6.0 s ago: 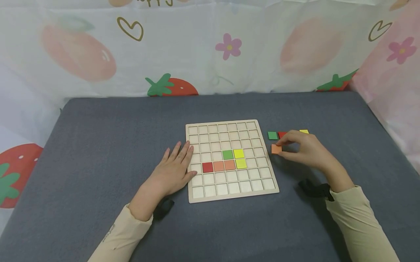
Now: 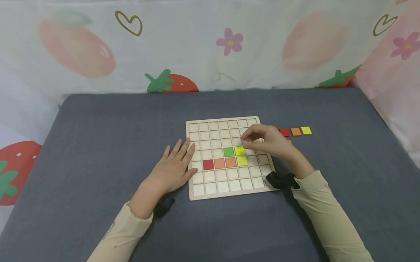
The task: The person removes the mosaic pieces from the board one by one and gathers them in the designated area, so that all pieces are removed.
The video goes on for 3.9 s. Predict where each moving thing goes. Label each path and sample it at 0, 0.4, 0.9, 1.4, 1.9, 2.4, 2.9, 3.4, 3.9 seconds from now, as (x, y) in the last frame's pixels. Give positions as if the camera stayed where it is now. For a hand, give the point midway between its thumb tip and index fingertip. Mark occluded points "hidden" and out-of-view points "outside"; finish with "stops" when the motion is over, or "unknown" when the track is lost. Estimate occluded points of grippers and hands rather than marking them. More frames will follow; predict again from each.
right hand: (239, 142) (231, 143) (228, 148) stops

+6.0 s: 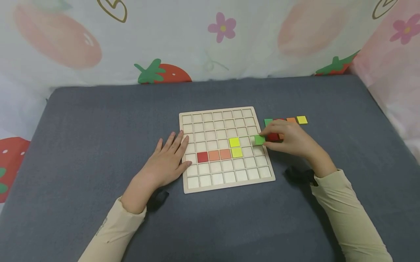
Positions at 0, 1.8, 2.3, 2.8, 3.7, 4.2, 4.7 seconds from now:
light green square mosaic tile: (260, 140) (294, 135) stops
right hand: (257, 141) (289, 136) (291, 135) (290, 133) (290, 134) (290, 132) (290, 130)

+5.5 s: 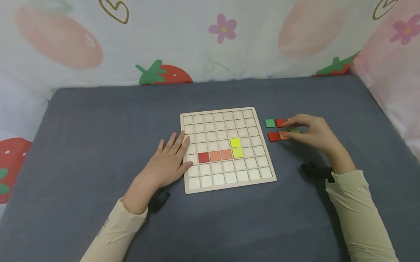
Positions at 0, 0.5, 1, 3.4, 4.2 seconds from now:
right hand: (276, 132) (256, 134) (241, 135) (234, 141) unknown

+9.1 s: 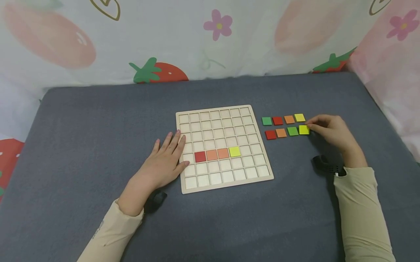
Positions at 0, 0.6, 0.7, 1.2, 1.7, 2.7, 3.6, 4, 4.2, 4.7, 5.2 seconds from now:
right hand: (297, 125) (296, 124) (296, 124) (294, 128) (294, 128) (297, 125) (280, 125) (262, 129) (251, 132) (224, 142) (202, 151)

